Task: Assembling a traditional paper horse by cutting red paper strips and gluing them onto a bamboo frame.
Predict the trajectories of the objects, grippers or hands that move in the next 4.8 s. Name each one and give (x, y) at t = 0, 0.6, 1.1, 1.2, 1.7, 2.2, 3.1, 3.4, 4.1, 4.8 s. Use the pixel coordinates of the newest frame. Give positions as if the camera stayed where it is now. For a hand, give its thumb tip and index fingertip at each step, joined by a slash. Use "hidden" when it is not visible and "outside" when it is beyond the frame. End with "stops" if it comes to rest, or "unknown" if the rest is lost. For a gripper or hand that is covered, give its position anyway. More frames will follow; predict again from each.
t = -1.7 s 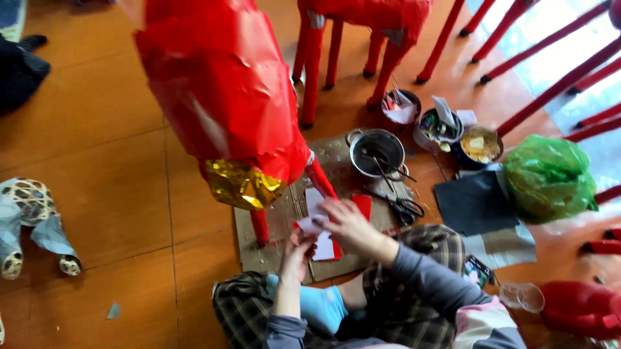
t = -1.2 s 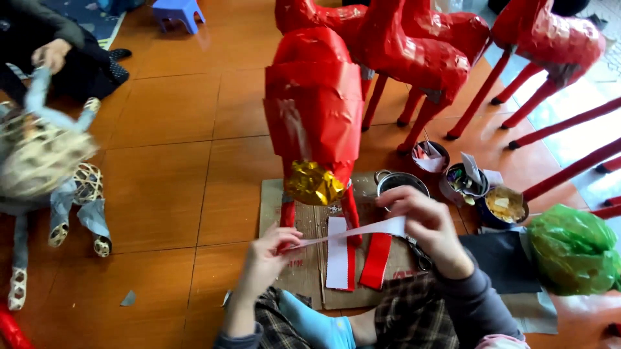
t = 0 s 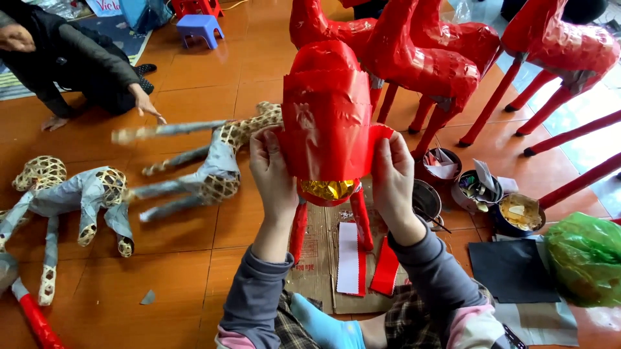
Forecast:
red paper horse with gold muzzle: (327, 121) (318, 125) (318, 126) (316, 127) (321, 131) (325, 139) (324, 135) (323, 132) (325, 126) (325, 135)
red paper strip with white back: (328, 147) (320, 152) (319, 153) (318, 154) (321, 155) (326, 156) (325, 157) (322, 159) hidden hidden
left hand: (268, 130)/(281, 128) (277, 122)/(293, 133) (299, 125)/(301, 124) (301, 125)/(300, 121) (261, 156)/(268, 133) (287, 147)/(292, 126) (263, 153)/(318, 135) (285, 155)/(311, 130) (312, 193)/(315, 155) (318, 215)/(320, 183)
right hand: (383, 134)/(371, 136) (364, 139)/(357, 147) (355, 141)/(351, 141) (355, 140)/(356, 134) (379, 164)/(377, 139) (347, 164)/(356, 132) (377, 151)/(365, 128) (346, 169)/(372, 124) (356, 191)/(376, 156) (381, 245)/(375, 226)

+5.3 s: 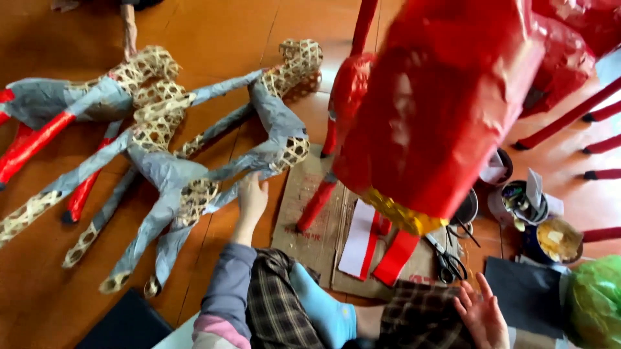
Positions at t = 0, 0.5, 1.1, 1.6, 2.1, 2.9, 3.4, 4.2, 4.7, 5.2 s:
red paper horse with gold muzzle: (408, 126) (408, 126) (408, 126) (408, 126) (408, 126) (314, 125) (372, 165) stops
bamboo horse frame with grey paper: (278, 124) (270, 114) (190, 51) (114, 120) (120, 144) stops
left hand: (265, 182)/(259, 173) (238, 163)/(224, 161) (164, 119)/(154, 123) (92, 194)/(69, 189) (195, 201)/(170, 184) (317, 168)/(313, 179) (336, 204)/(332, 207) (336, 208)/(332, 193) (332, 209)/(331, 191) (320, 242)/(299, 213)
right hand: (496, 298)/(480, 275) (487, 277)/(474, 258) (486, 279)/(472, 262) (487, 286)/(474, 267) (420, 246)/(422, 224) (378, 214)/(396, 188) (383, 231)/(388, 229) (397, 202)/(400, 193) (396, 213)/(400, 206) (392, 254)/(406, 237)

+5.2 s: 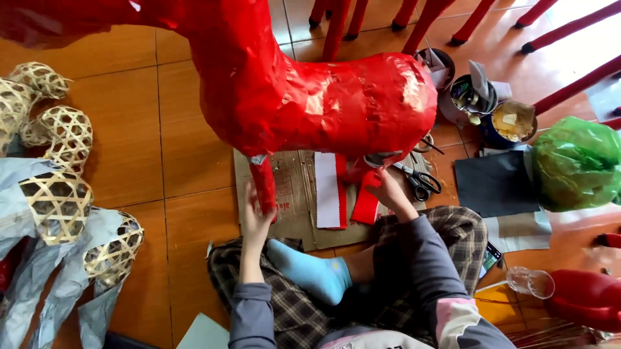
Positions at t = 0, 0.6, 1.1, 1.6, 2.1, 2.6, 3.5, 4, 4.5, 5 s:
red paper horse with gold muzzle: (301, 102) (302, 102) (243, 100) (236, 131) (243, 124) (242, 127) (252, 121) (252, 115) (246, 116) (243, 114)
thin glue stick: hidden hidden (408, 150) (408, 150) (407, 132) (397, 153) (363, 155) (326, 170) (328, 164) (309, 157)
left hand: (278, 203)/(247, 183) (277, 212)/(260, 201) (174, 232)/(135, 214) (276, 181)/(281, 176) (305, 175)/(285, 159) (307, 180)/(285, 165) (304, 140)/(296, 143) (296, 121)/(300, 138) (288, 121)/(283, 128) (293, 113)/(288, 116)
right hand: (363, 189)/(371, 167) (349, 189)/(350, 175) (299, 206)/(302, 185) (328, 196)/(323, 189) (418, 152)/(413, 141) (405, 173)/(405, 161) (378, 181)/(372, 178) (342, 200)/(339, 192) (341, 197)/(342, 187) (321, 189)/(312, 184)

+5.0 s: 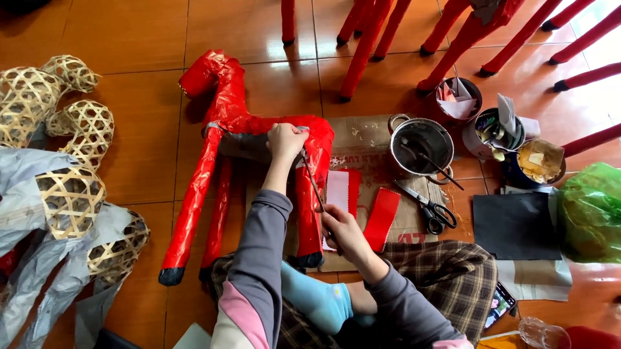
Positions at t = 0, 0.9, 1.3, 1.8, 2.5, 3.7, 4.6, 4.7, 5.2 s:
thin glue stick: (314, 186) (414, 159) (456, 160) stops
left hand: (305, 133)/(300, 135) (303, 131)/(294, 139) (304, 135)/(297, 139) (303, 137)/(296, 139) (301, 139)/(302, 131) (305, 144)/(311, 127) (301, 151)/(299, 130) (299, 149)/(298, 128) (313, 150)/(318, 133)
right hand: (324, 216)/(316, 209) (418, 197)/(411, 191) (371, 201)/(374, 188) (302, 227)/(311, 209) (302, 225)/(310, 208) (302, 227)/(310, 209) (305, 227)/(307, 209) stops

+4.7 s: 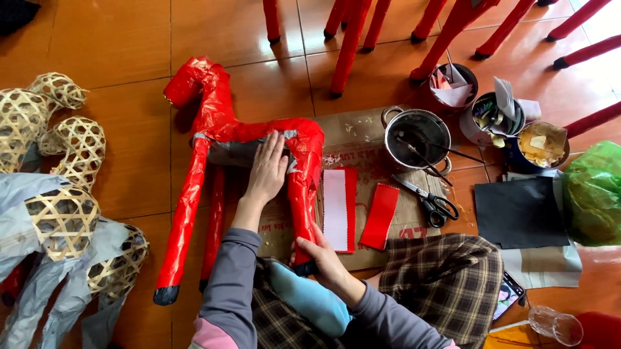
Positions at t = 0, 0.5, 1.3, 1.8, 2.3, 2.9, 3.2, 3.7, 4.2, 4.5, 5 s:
red paper horse with gold muzzle: (245, 141) (246, 141) (245, 140) (249, 139) (246, 142) (239, 130) (214, 107) (209, 107) stops
left hand: (288, 156)/(286, 134) (303, 156)/(307, 137) (302, 207)/(278, 183) (307, 213)/(299, 189) (303, 238)/(290, 211) (280, 254)/(283, 236) (247, 221)/(265, 214) (326, 239)/(329, 236) (329, 236)/(332, 235) (328, 237)/(329, 236) (187, 290)/(183, 284)
right hand: (298, 239)/(301, 217) (301, 236)/(302, 216) (312, 204)/(314, 194) (295, 175)/(319, 158) (294, 182)/(318, 165) (314, 222)/(316, 204) (358, 262)/(350, 254) (374, 243)/(384, 237) (360, 253)/(366, 242) (351, 253)/(359, 244) (343, 260)/(348, 247)

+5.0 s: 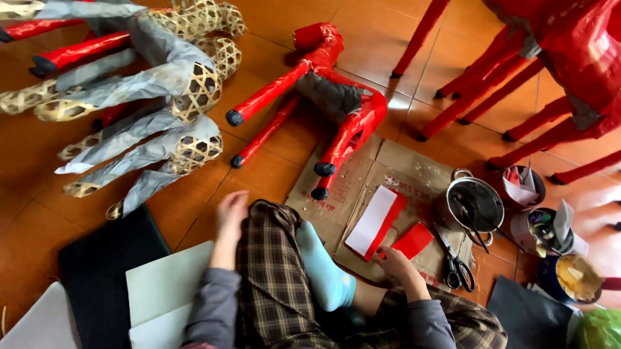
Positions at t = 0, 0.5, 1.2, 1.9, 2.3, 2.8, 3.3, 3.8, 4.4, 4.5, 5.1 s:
pale green notebook: (167, 301) (177, 302) (181, 295) (316, 272) (329, 285) (338, 289) (328, 284) (313, 278) (312, 280) (311, 281) (306, 275)
left hand: (247, 199)/(245, 193) (153, 317)/(130, 335) (150, 309)/(143, 307) (233, 238)/(232, 221) (271, 244)/(267, 236) (277, 247)/(280, 231) (275, 246)/(278, 229) (268, 250)/(271, 250) (270, 246)/(274, 236) (269, 247)/(273, 237) (270, 248)/(272, 232)
right hand: (370, 258)/(377, 253) (368, 260)/(371, 257) (369, 261)/(374, 258) (378, 256)/(380, 250) (303, 257)/(316, 228) (313, 259)/(312, 245) (320, 249)/(320, 249) (314, 252)/(319, 233) (307, 258)/(309, 251) (310, 254)/(317, 236) (321, 245)/(321, 246)

